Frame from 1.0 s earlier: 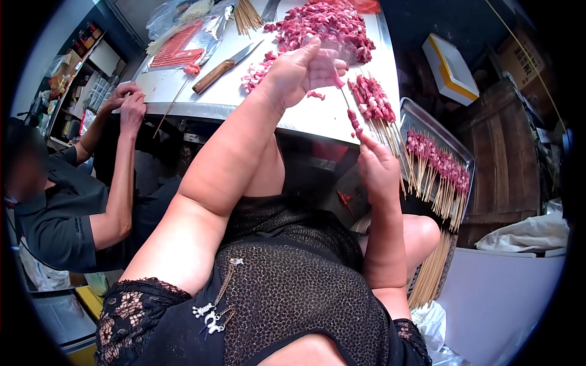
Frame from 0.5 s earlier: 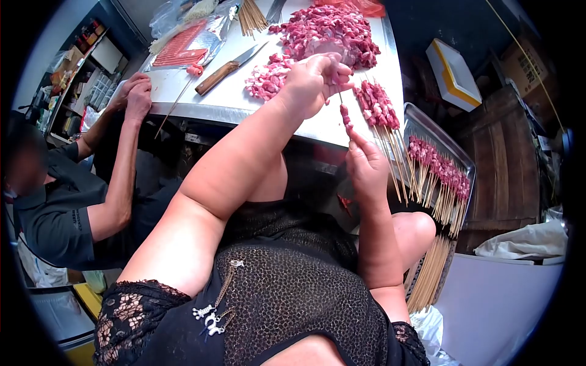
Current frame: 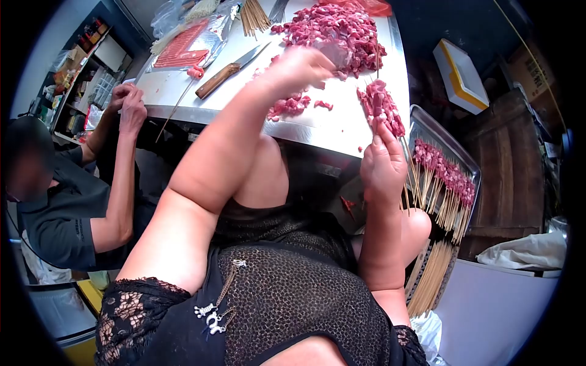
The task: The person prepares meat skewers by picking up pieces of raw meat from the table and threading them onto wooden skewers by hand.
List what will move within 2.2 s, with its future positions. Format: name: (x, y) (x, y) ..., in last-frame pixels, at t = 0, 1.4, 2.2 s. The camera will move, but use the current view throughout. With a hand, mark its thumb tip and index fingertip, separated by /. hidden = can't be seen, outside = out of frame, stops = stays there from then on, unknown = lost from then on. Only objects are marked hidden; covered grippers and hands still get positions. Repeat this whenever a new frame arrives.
wooden skewer with meat: (377, 108) (346, 120) (354, 122)
red raw meat piece: (377, 99) (345, 114) (352, 115)
left hand: (332, 77)/(330, 69) (319, 47)/(327, 47) (337, 55)/(340, 55)
right hand: (377, 138)/(375, 120) (354, 150)/(350, 135) (361, 149)/(360, 136)

